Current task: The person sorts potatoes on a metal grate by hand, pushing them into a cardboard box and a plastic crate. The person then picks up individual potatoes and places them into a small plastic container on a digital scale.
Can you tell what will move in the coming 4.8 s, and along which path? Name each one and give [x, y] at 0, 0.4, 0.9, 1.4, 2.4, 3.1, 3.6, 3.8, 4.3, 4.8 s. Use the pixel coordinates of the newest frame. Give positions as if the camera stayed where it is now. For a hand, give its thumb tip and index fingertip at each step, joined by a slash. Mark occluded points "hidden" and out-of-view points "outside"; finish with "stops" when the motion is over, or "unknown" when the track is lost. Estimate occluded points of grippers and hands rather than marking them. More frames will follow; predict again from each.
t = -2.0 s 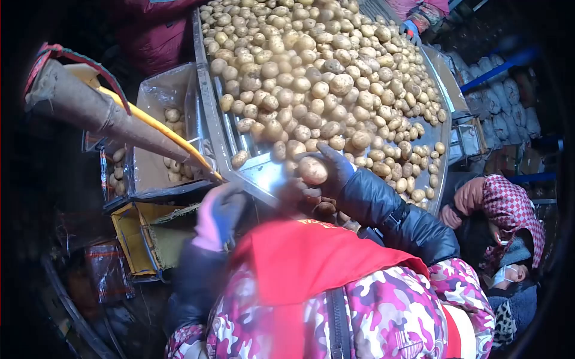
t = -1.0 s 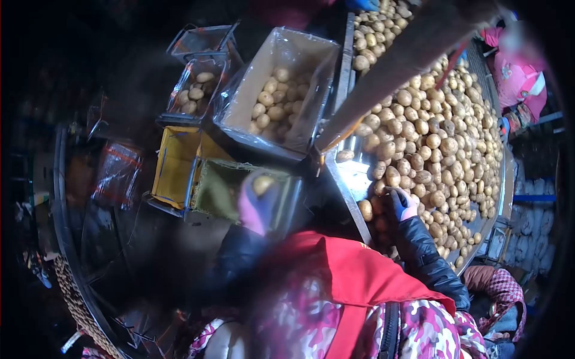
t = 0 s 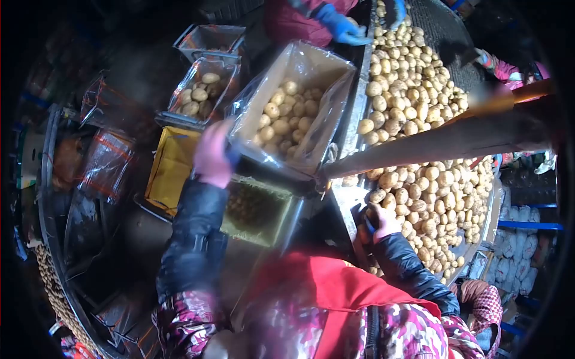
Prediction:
large round potato: hidden hidden hidden hidden hidden hidden hidden hidden [278, 97] [205, 124]
left hand: [239, 136]/[231, 118] [297, 126]/[292, 123] [282, 130]/[278, 129] [297, 94]/[306, 96] [233, 69]/[236, 65] [325, 104]/[316, 105] [309, 105]/[310, 105] [312, 134]/[307, 131] [271, 98]/[282, 92] [198, 103]/[208, 108]
right hand: [368, 223]/[368, 205] [367, 232]/[368, 210] [368, 237]/[366, 211] [374, 238]/[366, 209] [335, 212]/[348, 191] [346, 201]/[348, 190] [332, 212]/[346, 194] [334, 222]/[346, 205] [338, 213]/[349, 194] [340, 211]/[349, 197]

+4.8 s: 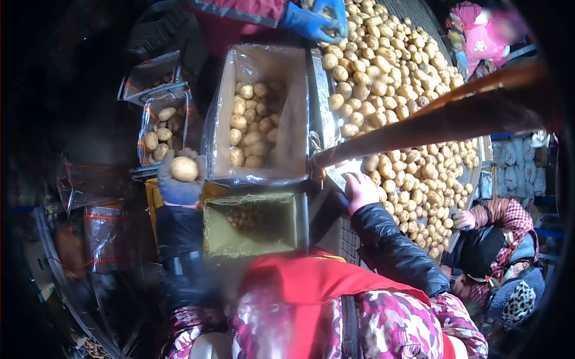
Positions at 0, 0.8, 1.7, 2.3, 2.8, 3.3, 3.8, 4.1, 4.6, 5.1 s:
large oval potato: hidden hidden hidden [266, 138] [234, 142] [163, 152] hidden hidden hidden hidden
left hand: [167, 152]/[179, 152] [266, 136]/[255, 136] [274, 144]/[261, 145] [269, 140]/[255, 142] [209, 121]/[238, 118] [159, 159]/[173, 156] [348, 230]/[355, 216] [366, 220]/[373, 206] [381, 203]/[388, 185] [381, 201]/[390, 184]
right hand: [342, 192]/[345, 176] [336, 191]/[343, 174] [334, 193]/[341, 174] [337, 192]/[344, 172] [342, 193]/[346, 176] [350, 203]/[357, 187] [383, 243]/[396, 226] [390, 248]/[402, 235] [394, 249]/[401, 234] [392, 254]/[397, 237]

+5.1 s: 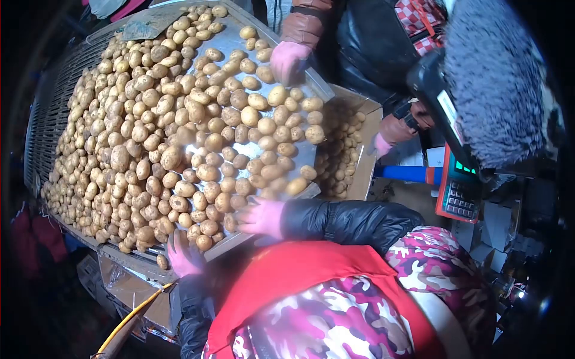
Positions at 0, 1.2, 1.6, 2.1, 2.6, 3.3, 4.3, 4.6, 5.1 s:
left hand: [192, 244]/[176, 231] [194, 244]/[174, 234] [193, 244]/[174, 235] [189, 248]/[173, 239] [190, 176]/[183, 154] [111, 195]/[101, 184] [117, 191]/[108, 184] [139, 206]/[123, 197] [175, 248]/[159, 240]
right hand: [260, 244]/[240, 230] [257, 236]/[244, 225] [237, 224]/[219, 220] [189, 232]/[180, 225] [318, 163]/[313, 143] [180, 181]/[164, 158] [116, 147]/[100, 139] [161, 202]/[147, 184] [163, 183]/[150, 171]

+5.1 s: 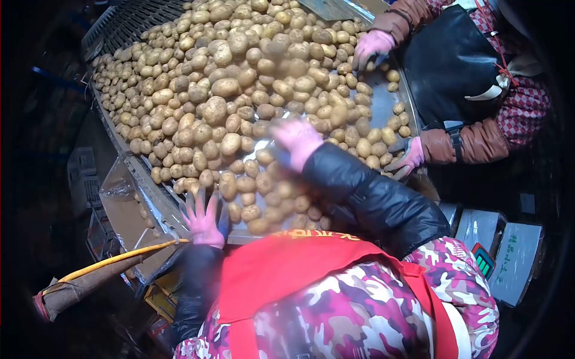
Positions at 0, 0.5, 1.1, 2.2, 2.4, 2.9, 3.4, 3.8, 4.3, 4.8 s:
right hand: [273, 151]/[268, 130] [253, 206]/[233, 179] [233, 146]/[224, 134] [246, 154]/[247, 141] [267, 121]/[263, 109] [267, 103]/[271, 97] [258, 160]/[255, 153] [284, 165]/[283, 145] [372, 209]/[374, 192] [258, 197]/[255, 190]

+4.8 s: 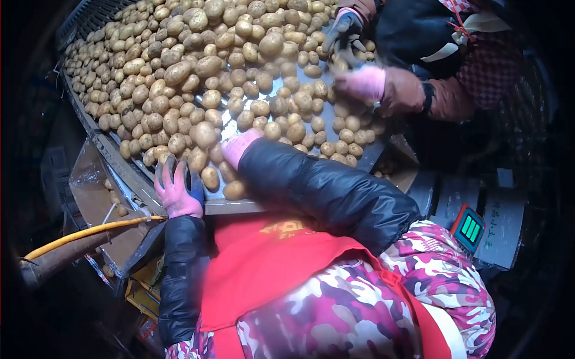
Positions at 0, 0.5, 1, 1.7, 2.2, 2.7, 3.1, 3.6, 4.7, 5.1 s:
right hand: [234, 158]/[230, 152] [316, 127]/[307, 116] [314, 119]/[312, 108] [338, 161]/[343, 141] [350, 162]/[346, 149] [344, 147]/[342, 135] [379, 176]/[385, 160] [287, 177]/[277, 148] [281, 174]/[271, 143] [281, 175]/[271, 144]

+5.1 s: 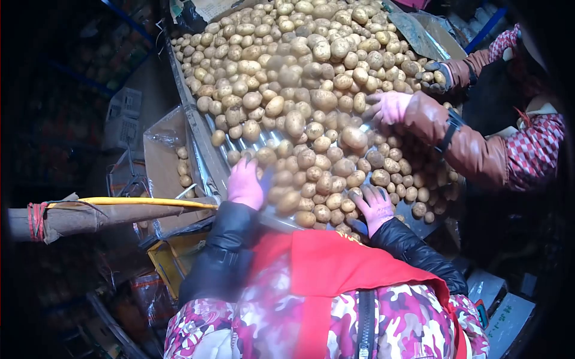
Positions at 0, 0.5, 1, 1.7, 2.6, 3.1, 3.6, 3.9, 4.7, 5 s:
left hand: [269, 172]/[255, 157] [281, 106]/[263, 91] [299, 114]/[291, 98] [238, 130]/[233, 121] [403, 210]/[406, 189] [392, 205]/[401, 187] [308, 191]/[319, 173] [320, 211]/[326, 189] [272, 121]/[257, 103] [291, 72]/[277, 51]
right hand: [351, 222]/[353, 193] [350, 222]/[353, 192] [349, 222]/[351, 191] [352, 219]/[352, 188] [358, 213]/[362, 201] [363, 217]/[371, 205] [367, 222]/[376, 212] [374, 229]/[376, 220] [379, 224]/[379, 203] [378, 217]/[379, 199]

